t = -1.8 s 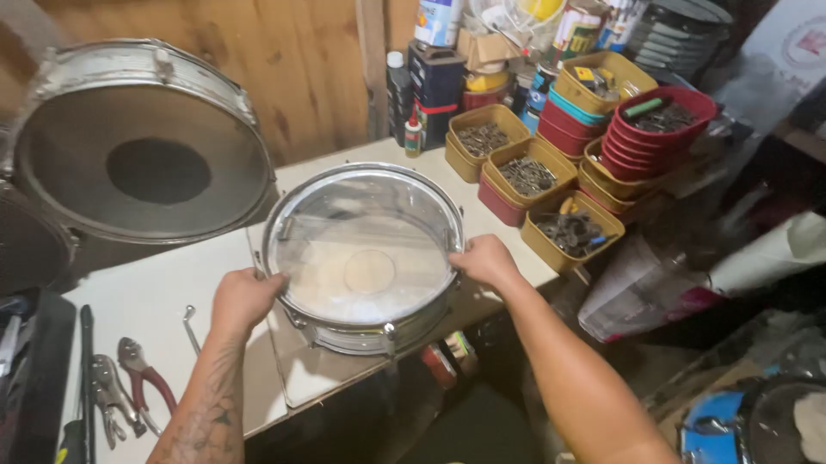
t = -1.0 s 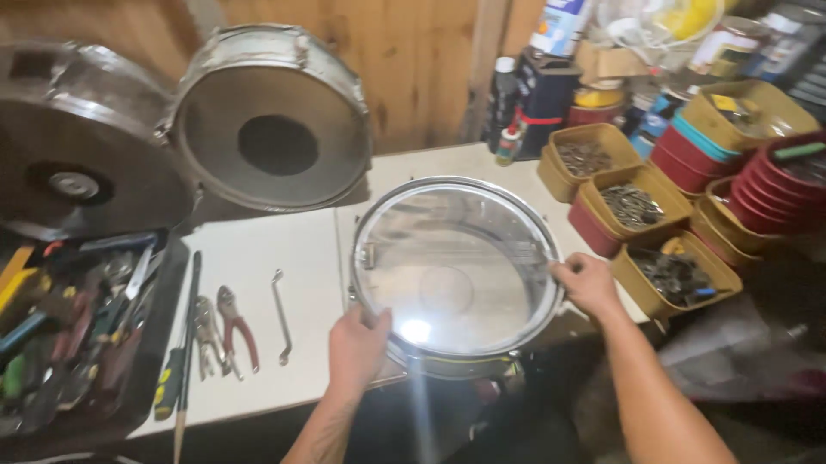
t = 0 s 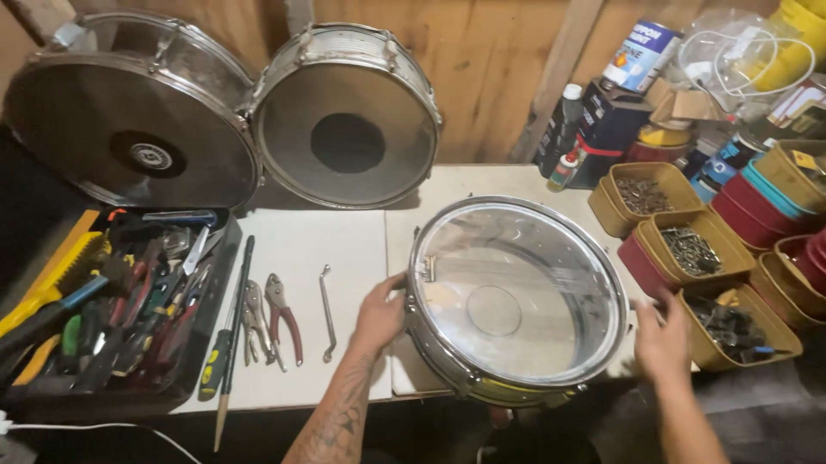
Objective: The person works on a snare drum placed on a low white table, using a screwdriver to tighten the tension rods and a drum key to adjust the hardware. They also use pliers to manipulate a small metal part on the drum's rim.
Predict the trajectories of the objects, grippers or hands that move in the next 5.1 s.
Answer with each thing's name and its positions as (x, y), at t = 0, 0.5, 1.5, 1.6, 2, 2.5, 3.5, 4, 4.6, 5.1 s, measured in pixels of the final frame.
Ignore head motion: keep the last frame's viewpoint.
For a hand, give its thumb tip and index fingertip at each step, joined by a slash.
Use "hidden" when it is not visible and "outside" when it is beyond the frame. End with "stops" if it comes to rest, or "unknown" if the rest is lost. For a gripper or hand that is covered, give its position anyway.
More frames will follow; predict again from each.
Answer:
chrome snare drum with clear head: (516, 299) (508, 296) (496, 290) (499, 291) (501, 292) (511, 292) (509, 293) (536, 263) (542, 255) (539, 255)
left hand: (406, 289)/(405, 274) (403, 272)/(402, 259) (394, 314)/(387, 321) (390, 314)/(381, 320) (395, 318)/(391, 324) (398, 320)/(394, 325) (479, 423)/(441, 373) (459, 282)/(428, 261) (329, 322)/(337, 300) (181, 332)/(175, 321)
right hand: (641, 303)/(660, 291) (649, 287)/(649, 286) (625, 303)/(617, 282) (626, 302)/(619, 279) (621, 291)/(613, 282) (631, 264)/(628, 296) (606, 266)/(617, 291) (632, 299)/(615, 323) (572, 346)/(566, 344) (574, 354)/(568, 342)

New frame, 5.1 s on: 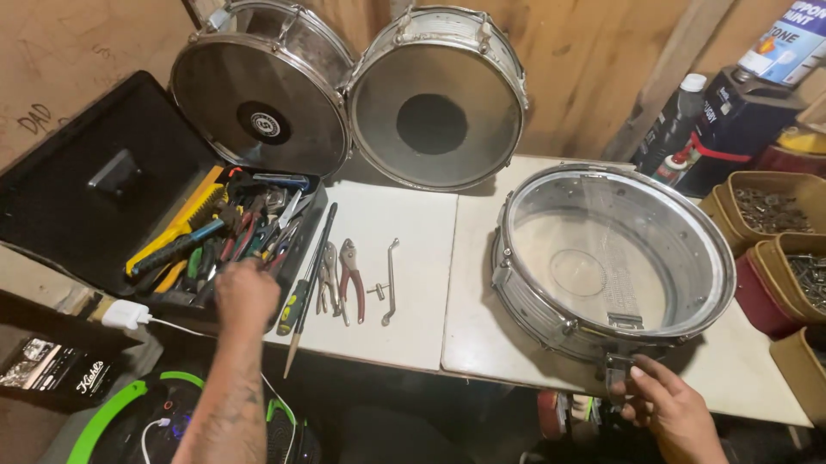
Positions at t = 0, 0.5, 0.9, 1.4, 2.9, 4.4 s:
chrome snare drum with clear head: (612, 260) (611, 258) (601, 258) (602, 257) (574, 249) (576, 251)
green and yellow screwdriver: (297, 295) (304, 286) (301, 287) (266, 274) (445, 389) (456, 389)
left hand: (263, 277)/(260, 267) (284, 300)/(280, 304) (292, 317)/(286, 308) (263, 292)/(272, 316) (434, 422)/(428, 393) (452, 420)/(442, 394)
right hand: (636, 371)/(632, 359) (627, 383)/(633, 356) (621, 377)/(623, 361) (608, 369)/(623, 352) (532, 343)/(529, 320) (531, 356)/(532, 322)

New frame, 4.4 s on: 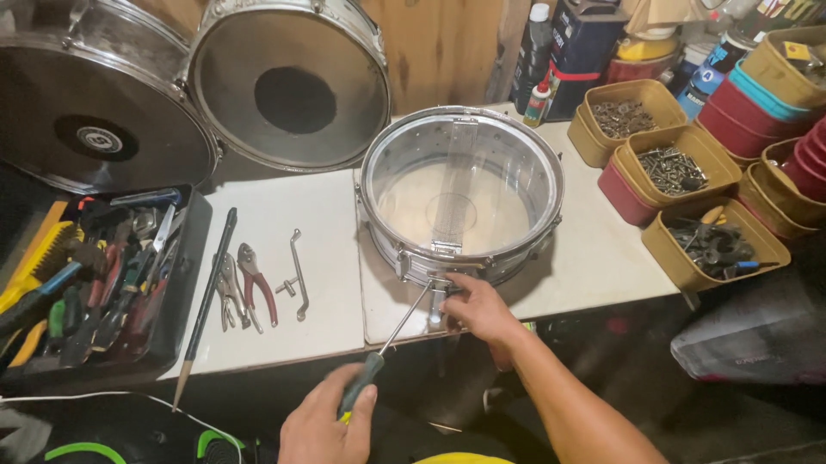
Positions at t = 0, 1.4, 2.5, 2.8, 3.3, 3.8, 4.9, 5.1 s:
green and yellow screwdriver: (376, 360) (387, 365) (385, 364) (400, 365) (399, 356) (416, 355) (407, 358) (402, 360)
left hand: (370, 392)/(360, 369) (380, 419)/(373, 394) (387, 404)/(372, 389) (393, 412)/(387, 386) (391, 401)/(391, 382) (412, 421)/(414, 406) (376, 387)/(387, 372) (366, 385)/(385, 382)
right hand: (442, 306)/(440, 274) (452, 311)/(450, 276) (450, 306)/(449, 274) (455, 308)/(450, 277) stops

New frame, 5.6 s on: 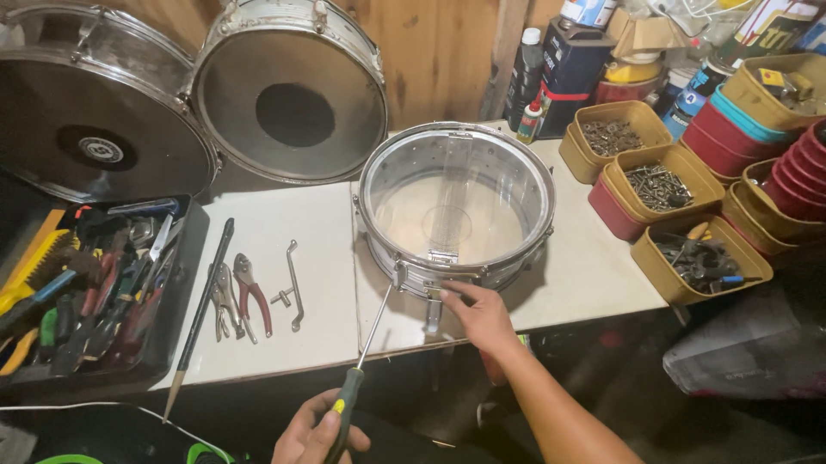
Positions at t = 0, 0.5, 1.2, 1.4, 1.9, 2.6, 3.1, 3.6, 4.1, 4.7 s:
chrome snare drum with clear head: (456, 208) (453, 208) (455, 208) (455, 208) (454, 209) (455, 214) (460, 235) (472, 235) (471, 239) (485, 237)
green and yellow screwdriver: (356, 371) (309, 360) (209, 353) (191, 334) (188, 321) (187, 331) stops
left hand: (333, 410)/(345, 395) (302, 393)/(296, 381) (221, 377)/(195, 371) (204, 357)/(177, 345) (177, 347)/(172, 329) (367, 242)/(363, 211) (469, 364)/(437, 316) (361, 252)/(348, 227) (379, 275)/(374, 241) (412, 312)/(405, 292)
right hand: (442, 294)/(440, 285) (438, 285)/(438, 285) (462, 298)/(467, 297) (470, 315)/(474, 316) (434, 332)/(434, 332) (517, 300)/(523, 292) (622, 243)/(612, 240) (534, 364)/(551, 341) (530, 337)/(548, 316) (593, 289)/(617, 282)

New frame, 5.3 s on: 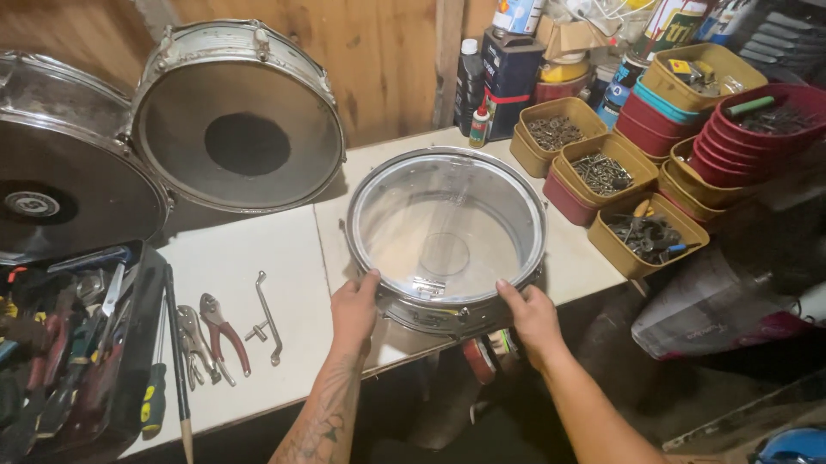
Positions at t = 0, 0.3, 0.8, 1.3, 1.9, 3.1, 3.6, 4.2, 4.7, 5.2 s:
chrome snare drum with clear head: (445, 237) (430, 235) (432, 231) (433, 229) (430, 235) (409, 226) (414, 227) (416, 227) (414, 227) (409, 222)
left hand: (385, 273)/(383, 289) (383, 288)/(382, 305) (428, 314)/(426, 292) (430, 305)/(433, 284) (420, 314)/(412, 287) (152, 395)/(150, 396) (179, 383)/(174, 387) (167, 406)/(171, 400) (86, 411)/(73, 414) (77, 396)/(75, 399)
right hand: (502, 283)/(510, 307) (504, 272)/(520, 279) (452, 308)/(448, 288) (450, 305)/(446, 277) (441, 343)/(457, 356) (391, 327)/(388, 341) (391, 325)/(388, 337) (392, 325)/(391, 332) (387, 319)/(383, 332) (388, 321)/(382, 334)

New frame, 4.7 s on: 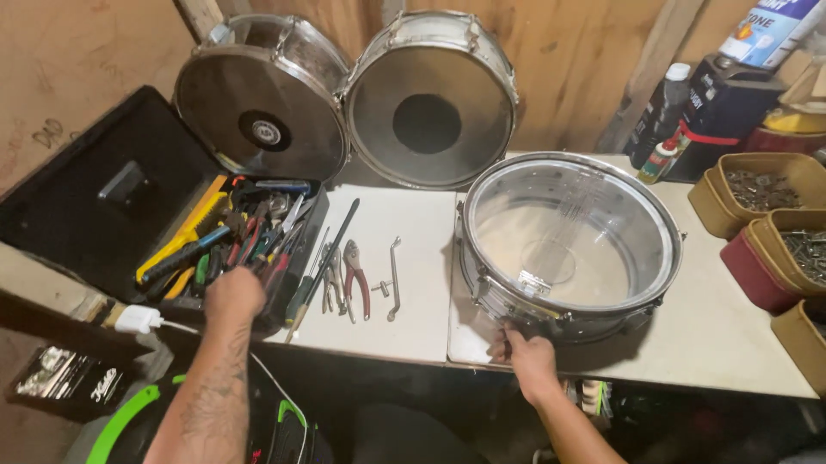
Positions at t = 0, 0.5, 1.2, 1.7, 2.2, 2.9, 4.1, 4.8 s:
red-handled screwdriver: (276, 268) (276, 268) (276, 268) (276, 268) (274, 271) (343, 367) (476, 376) (481, 367)
left hand: (261, 297)/(252, 296) (257, 284)/(253, 285) (249, 291)/(247, 281) (255, 291)/(266, 266) (264, 273)/(260, 263) (346, 327)/(348, 317) (472, 414)/(467, 377) (471, 402)/(471, 372)
right hand: (506, 324)/(497, 334) (506, 326)/(496, 336) (502, 326)/(497, 339) (507, 328)/(499, 334) (505, 324)/(495, 335) (507, 329)/(495, 348) stops

